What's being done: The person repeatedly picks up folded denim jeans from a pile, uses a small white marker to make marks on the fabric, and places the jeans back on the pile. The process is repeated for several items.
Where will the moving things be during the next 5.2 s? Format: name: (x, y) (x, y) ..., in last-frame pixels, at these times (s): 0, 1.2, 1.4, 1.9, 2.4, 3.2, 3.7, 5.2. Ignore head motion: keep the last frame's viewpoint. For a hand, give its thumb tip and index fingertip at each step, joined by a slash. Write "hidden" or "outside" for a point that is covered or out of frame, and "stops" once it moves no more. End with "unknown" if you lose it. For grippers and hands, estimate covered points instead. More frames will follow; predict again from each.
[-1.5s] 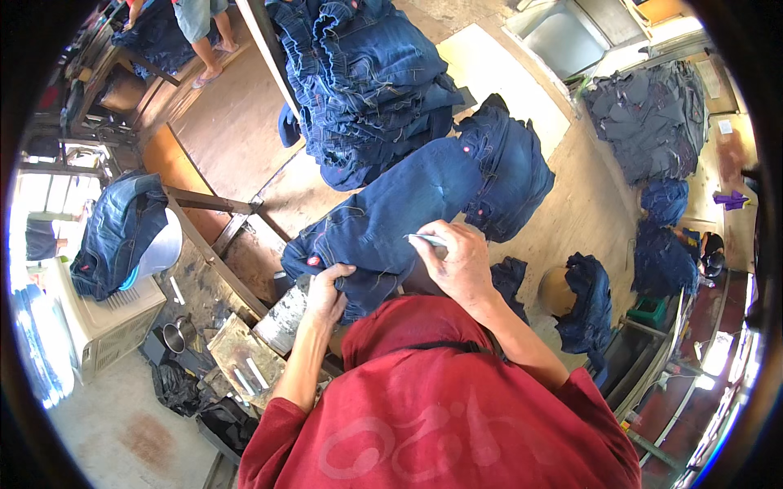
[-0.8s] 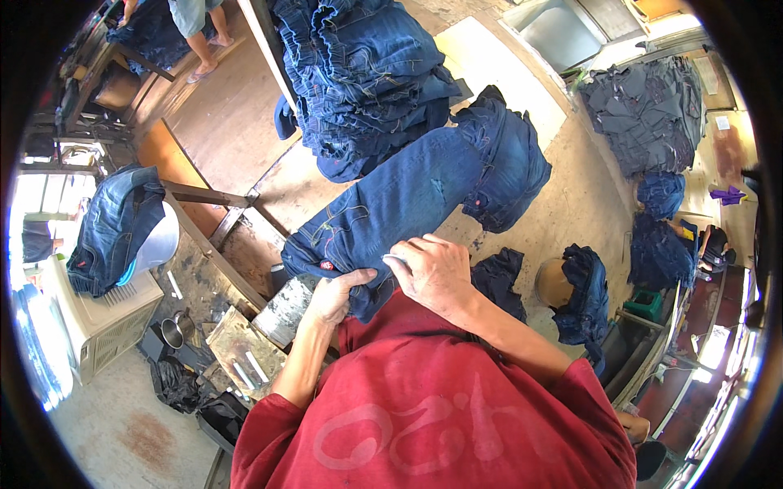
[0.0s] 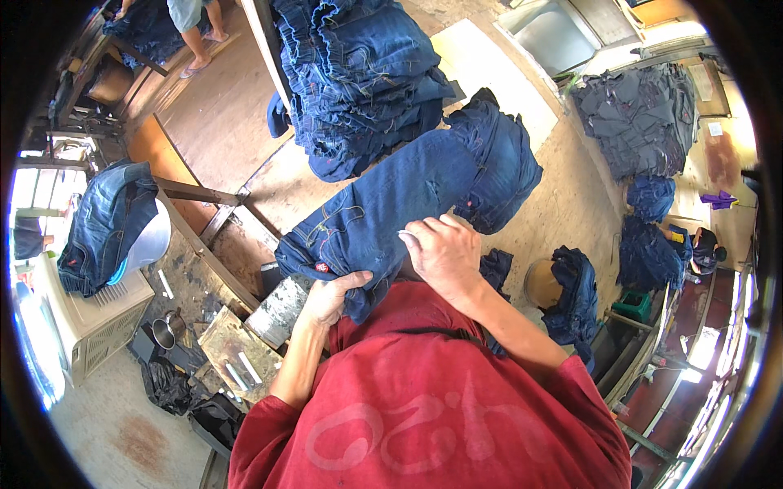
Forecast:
small white marker: (407, 236) (397, 224) (385, 239) (377, 239) (376, 232) (377, 219) (484, 157) (392, 289)
left hand: (369, 279)/(366, 253) (366, 274)/(362, 250) (365, 275)/(362, 250) (366, 277)/(365, 250) (365, 279)/(361, 250) (359, 283)/(347, 255) (346, 318)/(334, 301) (320, 261)/(327, 249)
right hand: (403, 235)/(412, 233) (393, 229)/(398, 225) (386, 241)/(387, 234) (380, 243)/(380, 234) (378, 240)/(378, 230) (386, 225)/(386, 217) (459, 154)/(468, 159) (388, 299)/(390, 288)

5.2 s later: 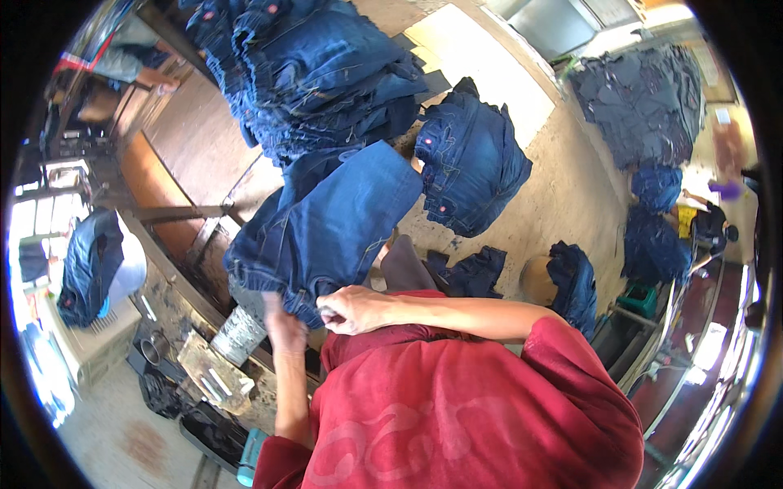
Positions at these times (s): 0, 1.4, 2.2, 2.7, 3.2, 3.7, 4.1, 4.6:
blue denim jeans: (328, 226) (305, 239) (318, 238) (317, 238) (318, 239) (309, 238) stops
small white marker: (333, 318) (304, 252) (315, 256) (318, 258) (322, 261) (329, 241) (324, 256) (353, 230)
left hand: (267, 290)/(276, 276) (304, 181)/(290, 192) (303, 181)/(293, 195) (302, 180)/(294, 191) (302, 179)/(292, 191) (293, 184)/(281, 191) (304, 283)/(299, 278) (324, 268)/(304, 252)
right hand: (329, 328)/(331, 316) (309, 260)/(304, 255) (318, 263)/(313, 258) (322, 263)/(320, 262) (322, 262)/(322, 262) (328, 249)/(330, 238) (320, 254)/(319, 245) (330, 239)/(337, 240)

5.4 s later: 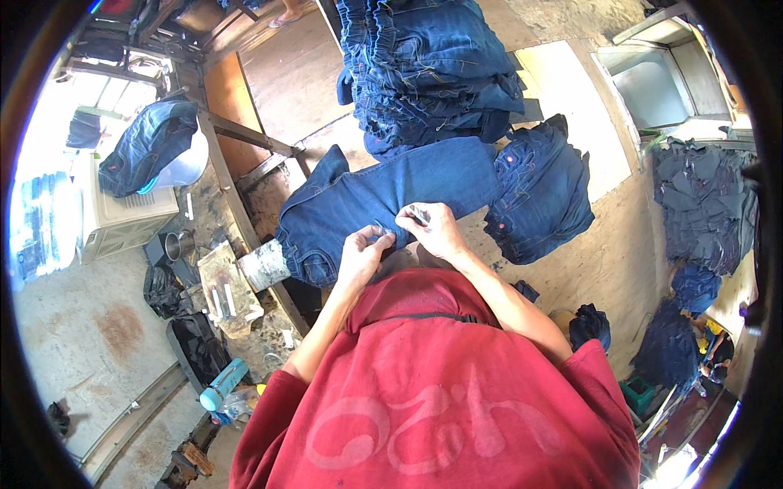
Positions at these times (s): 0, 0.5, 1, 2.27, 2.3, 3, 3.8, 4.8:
blue denim jeans: (382, 198) (382, 198) (379, 202) (451, 191) (458, 187) outside (419, 38) (419, 38)
small white marker: (418, 216) (416, 220) (414, 221) (592, 195) (603, 198) (635, 147) hidden (441, 240)
blue denim jeans: (541, 192) (541, 192) (541, 192) (541, 192) (541, 192) (541, 192) (533, 200) (452, 170)
left hand: (389, 234)/(389, 242) (387, 235)/(390, 244) (385, 240)/(388, 245) (376, 203)/(380, 198) (402, 193)/(404, 185) outside (431, 39)/(420, 7) (408, 160)/(416, 156)
right hand: (397, 218)/(402, 221) (396, 222)/(399, 222) (396, 224)/(397, 222) (577, 175)/(578, 185) (593, 178)/(592, 187) (622, 140)/(619, 136) (516, 259)/(532, 256) (425, 252)/(445, 235)

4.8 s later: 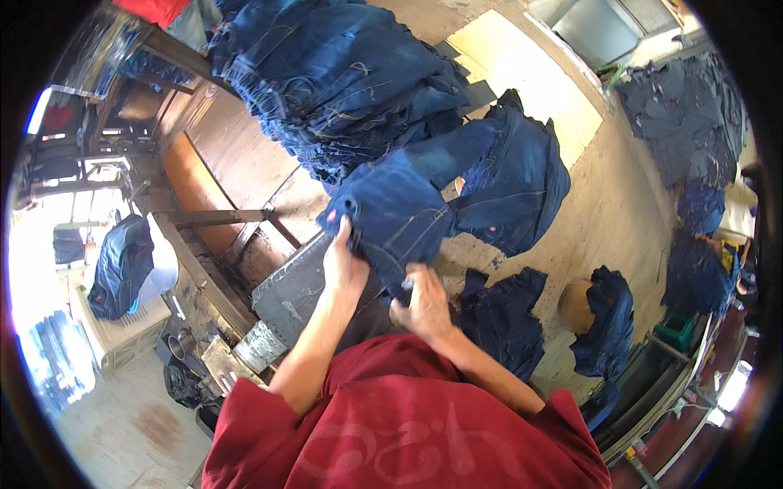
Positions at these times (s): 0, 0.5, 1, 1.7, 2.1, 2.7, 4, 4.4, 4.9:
small white marker: (407, 284) (432, 292) (324, 348) (343, 270) stops
blue denim jeans: (398, 208) (401, 217) (351, 272) (344, 270) (327, 283) stops
stack of folded blue jeans: (340, 83) (340, 83) (340, 83) (340, 83) (340, 83) hidden (433, 79) (431, 49) outside
left hand: (347, 216)/(356, 206) (381, 233)/(378, 231) (251, 332)/(250, 334) (299, 317)/(279, 327) (295, 259)/(285, 262) (258, 162)/(277, 169) (334, 124)/(339, 124) (384, 69)/(376, 73) (417, 7)/(397, 10)
right hand: (397, 299)/(408, 279) (417, 307)/(427, 288) (323, 368)/(330, 346) (366, 294)/(331, 248) (416, 48)/(422, 47) unknown

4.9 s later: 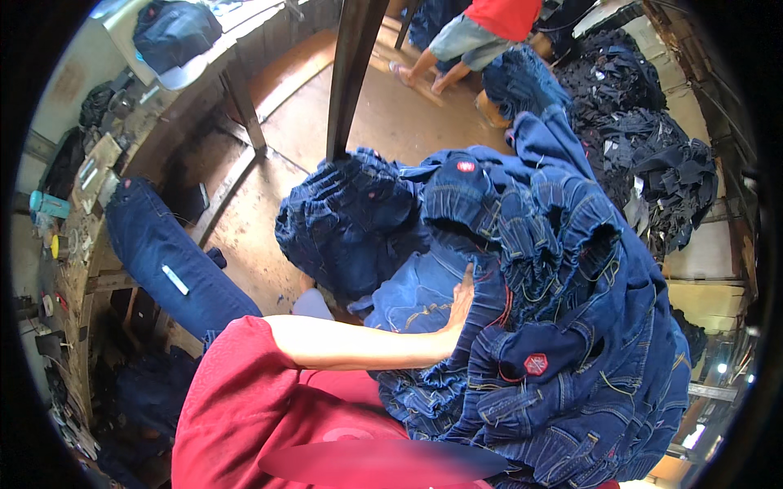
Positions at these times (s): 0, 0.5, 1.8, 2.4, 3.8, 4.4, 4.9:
small white marker: (175, 280) (175, 280) (175, 280) (184, 274) (252, 340) (214, 301) (213, 294)
blue denim jeans: (169, 263) (169, 263) (169, 263) (169, 263) (184, 277) (193, 286) (199, 285)
stack of folded blue jeans: (532, 318) (459, 242) (345, 242) stops
left hand: (463, 294)/(458, 272) (475, 255)/(465, 231) (442, 306)/(441, 282) (146, 327)/(140, 319) (226, 301)/(246, 274) (261, 309)/(256, 281) (271, 289)/(281, 273)

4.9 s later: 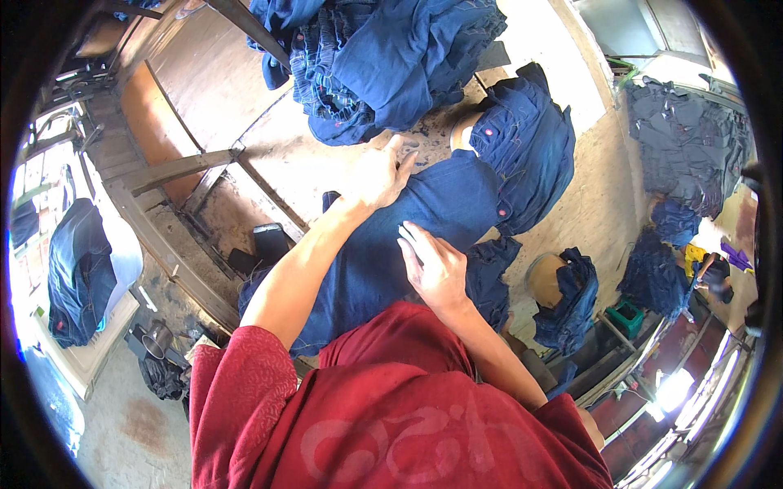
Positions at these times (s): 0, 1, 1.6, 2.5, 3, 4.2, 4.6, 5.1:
small white marker: (405, 231) (402, 224) (406, 225) (412, 226) (423, 234) (364, 272) (332, 266) (342, 268)
blue denim jeans: (373, 251) (371, 250) (374, 252) (376, 253) (378, 253) (363, 261) stops
left hand: (412, 160)/(396, 142) (414, 155)/(406, 139) (412, 157)/(403, 142) (413, 154)/(406, 139) (414, 152)/(406, 137) (329, 239)/(314, 228) (330, 248)/(320, 232) (334, 246)/(321, 236)
right hand: (405, 241)/(407, 230) (402, 228)/(403, 226) (407, 228)/(408, 228) (411, 234)/(416, 239) (420, 232)/(425, 235) (367, 276)/(364, 265) (334, 277)/(332, 271) (345, 279)/(342, 276)

